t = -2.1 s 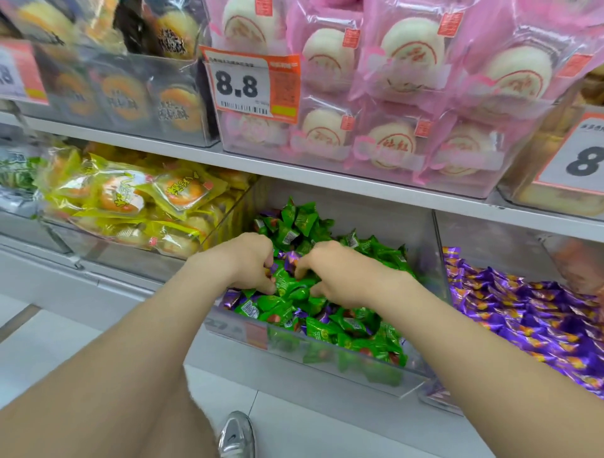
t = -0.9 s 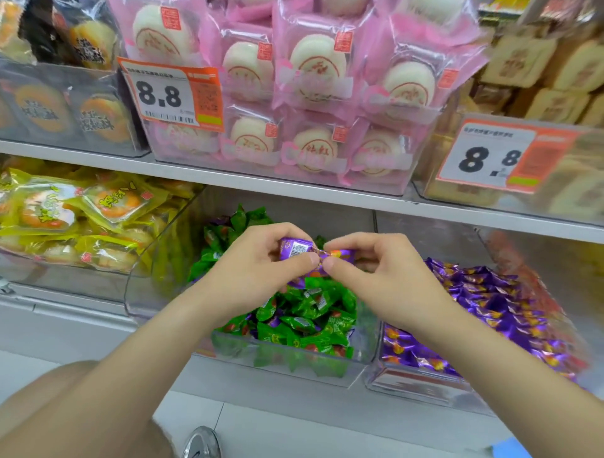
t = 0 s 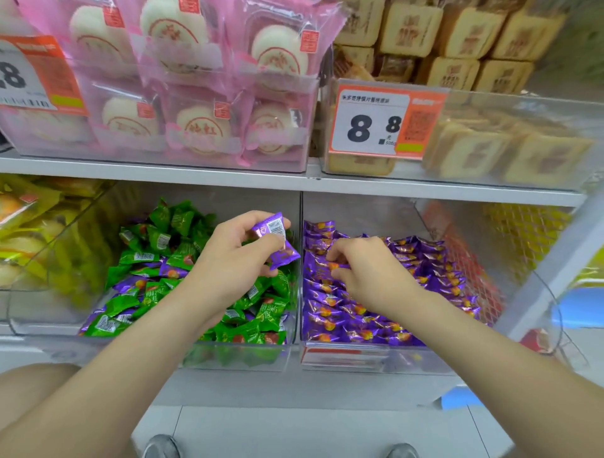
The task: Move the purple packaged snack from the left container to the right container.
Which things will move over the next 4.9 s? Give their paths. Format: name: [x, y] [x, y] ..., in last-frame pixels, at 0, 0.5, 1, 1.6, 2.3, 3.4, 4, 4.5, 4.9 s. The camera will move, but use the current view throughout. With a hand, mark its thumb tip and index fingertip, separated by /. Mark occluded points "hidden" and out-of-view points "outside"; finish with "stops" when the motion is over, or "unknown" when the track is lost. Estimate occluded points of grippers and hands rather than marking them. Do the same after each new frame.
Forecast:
purple wrapped snack: [276, 240] [271, 246] [304, 246] [326, 273] [323, 275] hidden hidden hidden hidden
left hand: [277, 239]/[290, 226] [273, 242]/[284, 230] [296, 242]/[298, 239] [286, 256]/[291, 251] [287, 265]/[296, 264] [127, 288]/[113, 286] [150, 280]/[127, 264] [144, 280]/[143, 248] [106, 279]/[115, 261]
right hand: [336, 270]/[331, 263] [327, 266]/[322, 253] [308, 257]/[304, 238] [343, 278]/[339, 274] [331, 282]/[334, 277] [214, 292]/[196, 289] [172, 282]/[159, 256] [174, 290]/[170, 294] [145, 299]/[158, 283]

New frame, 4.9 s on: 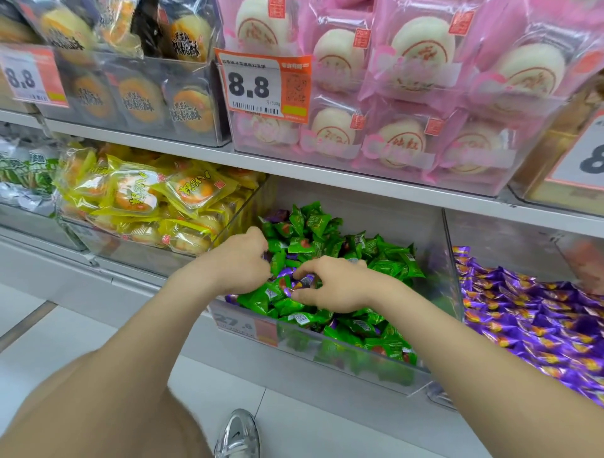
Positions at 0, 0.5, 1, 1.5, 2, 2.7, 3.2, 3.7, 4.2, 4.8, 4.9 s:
purple wrapped snack: [294, 280] [299, 281] [342, 245] [428, 280] [482, 322] [468, 325] [468, 321] hidden hidden hidden hidden
purple wrapped snack: hidden [265, 277] [313, 245] [389, 260] [445, 273] [436, 277] [436, 275] [493, 301] [512, 310] [474, 338] [469, 342]
left hand: [260, 263]/[264, 249] [263, 305]/[282, 266] [320, 260]/[338, 236] [421, 252]/[422, 261] [451, 281]/[468, 254] [447, 281]/[454, 254] [433, 270]/[450, 251] [487, 295]/[468, 274] [477, 299]/[479, 295] [447, 295]/[455, 301] [447, 295]/[455, 302]
right hand: [288, 288]/[293, 275] [298, 294]/[287, 270] [331, 248]/[349, 247] [446, 282]/[436, 270] [503, 332]/[499, 327] [480, 318]/[474, 318] [486, 326]/[477, 313] [518, 329]/[506, 271] [515, 323]/[509, 300] [477, 346]/[470, 328] [478, 346]/[469, 331]

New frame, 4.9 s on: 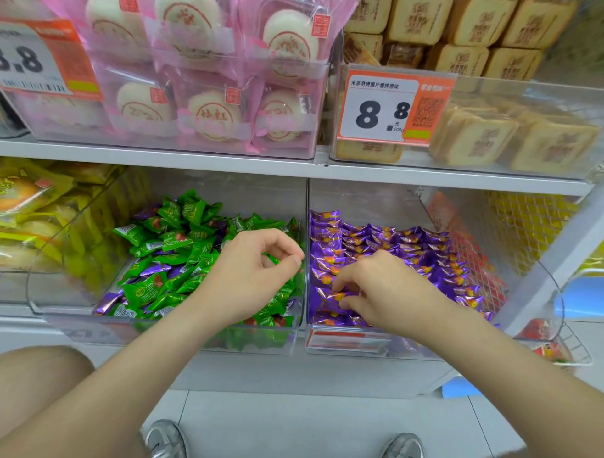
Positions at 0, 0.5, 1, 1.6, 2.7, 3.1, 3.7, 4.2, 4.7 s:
purple wrapped snack: hidden hidden hidden [162, 277] [199, 256] [204, 242] [247, 235] [343, 273] [330, 302]
purple wrapped snack: hidden hidden hidden hidden hidden [172, 269] [205, 245] [272, 244] [286, 253]
left hand: [296, 256]/[301, 260] [287, 256]/[292, 260] [161, 294]/[164, 268] [157, 294]/[159, 259] [145, 305]/[141, 288] [181, 279]/[168, 258] [244, 246]/[234, 244] [271, 247]/[301, 235] [286, 253]/[314, 244]
right hand: [336, 295]/[330, 284] [336, 284]/[330, 271] [259, 280]/[238, 280] [188, 286]/[167, 280] [185, 271]/[189, 249] [183, 252]/[192, 232] [239, 237]/[239, 245] [355, 280]/[353, 272] [330, 305]/[331, 287]

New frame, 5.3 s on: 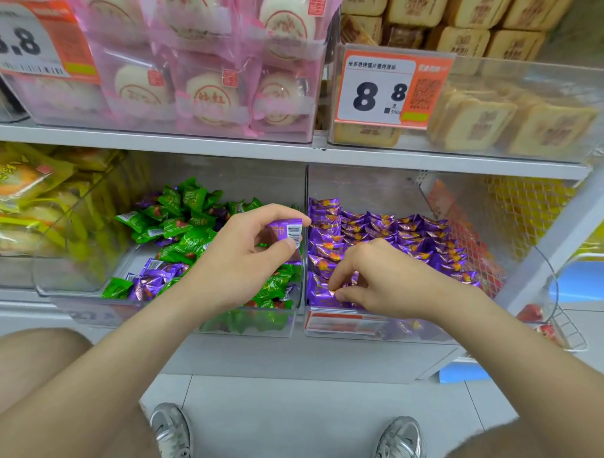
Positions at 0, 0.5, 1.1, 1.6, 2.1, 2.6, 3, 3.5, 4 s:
purple wrapped snack: [286, 237] [305, 242] [336, 295] [325, 298] hidden hidden hidden hidden hidden
purple wrapped snack: hidden hidden hidden hidden hidden [162, 280] [162, 276] [177, 224] [265, 217]
purple wrapped snack: hidden hidden hidden hidden hidden hidden hidden [159, 241] [232, 248]
left hand: [290, 241]/[312, 220] [302, 234]/[297, 222] [304, 241]/[308, 250] [306, 239]/[311, 250] [169, 243]/[175, 253] [140, 307]/[163, 252] [154, 301]/[164, 264] [169, 252]/[177, 216] [244, 252]/[242, 233]
right hand: [335, 292]/[329, 290] [342, 238]/[325, 219] [338, 284]/[340, 293] [338, 298]/[326, 304] [255, 268]/[234, 271] [152, 288]/[159, 283] [165, 281]/[178, 275] [178, 221]/[171, 211] [264, 229]/[258, 215]

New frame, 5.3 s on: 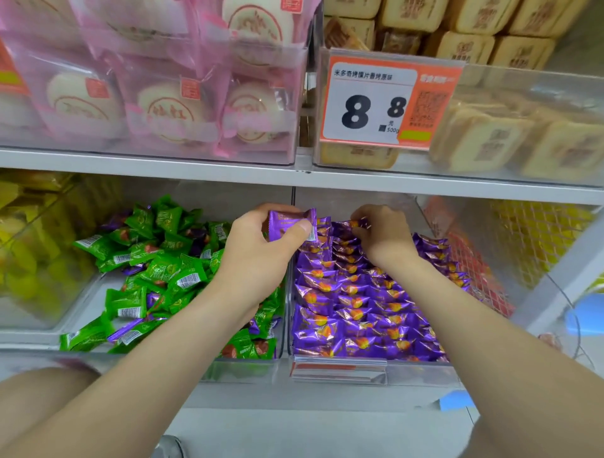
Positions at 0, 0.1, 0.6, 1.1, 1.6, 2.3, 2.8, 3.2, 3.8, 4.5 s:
purple wrapped snack: [292, 226] [294, 225] [308, 233] [330, 261] [374, 230] hidden hidden hidden hidden hidden
left hand: [305, 220]/[303, 213] [306, 221]/[305, 212] [322, 221]/[301, 214] [329, 255]/[329, 256] [299, 237]/[288, 214] [288, 236]/[292, 233] [149, 243]/[122, 221] [106, 282]/[148, 246] [126, 255]/[141, 213] [152, 232]/[146, 227]
right hand: [357, 227]/[355, 217] [357, 226]/[357, 215] [349, 253]/[329, 220] [334, 267]/[336, 269] [371, 230]/[372, 225] [353, 229]/[340, 220] [198, 273]/[188, 258] [150, 228]/[141, 195] [181, 244]/[193, 231] [180, 210]/[181, 206]

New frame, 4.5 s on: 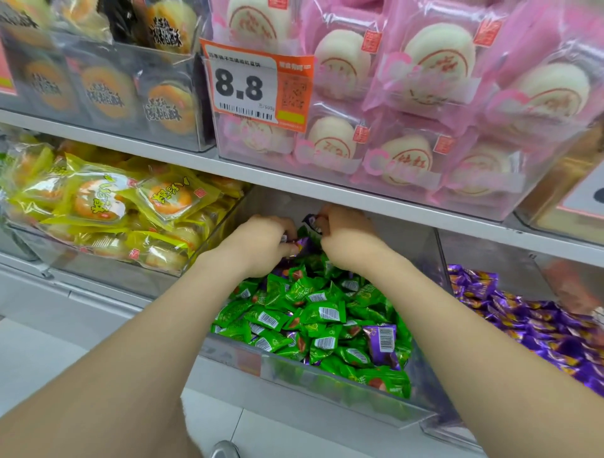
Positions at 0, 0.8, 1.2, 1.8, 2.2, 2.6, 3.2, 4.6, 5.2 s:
purple wrapped snack: [312, 228] [473, 281] [500, 290] [480, 288] [489, 289] [500, 289] hidden hidden hidden
purple wrapped snack: [295, 247] [427, 283] [471, 273] [478, 292] [511, 300] [544, 303] [510, 297] hidden hidden
purple wrapped snack: hidden [399, 283] hidden hidden hidden [468, 274] [490, 298] [507, 306] hidden
left hand: [298, 247]/[291, 241] [430, 289]/[417, 285] [459, 278]/[457, 267] [477, 296]/[477, 282] [511, 298]/[487, 289] [476, 286]/[484, 265] [503, 306]/[500, 287] [458, 293]/[467, 279] [258, 271]/[275, 255]
right hand: [327, 232]/[324, 228] [474, 291]/[468, 270] [513, 301]/[508, 284] [502, 308]/[485, 283] [512, 316]/[506, 290] [539, 303]/[542, 294] [504, 294]/[499, 298] [530, 310]/[501, 303] [356, 305]/[351, 285]

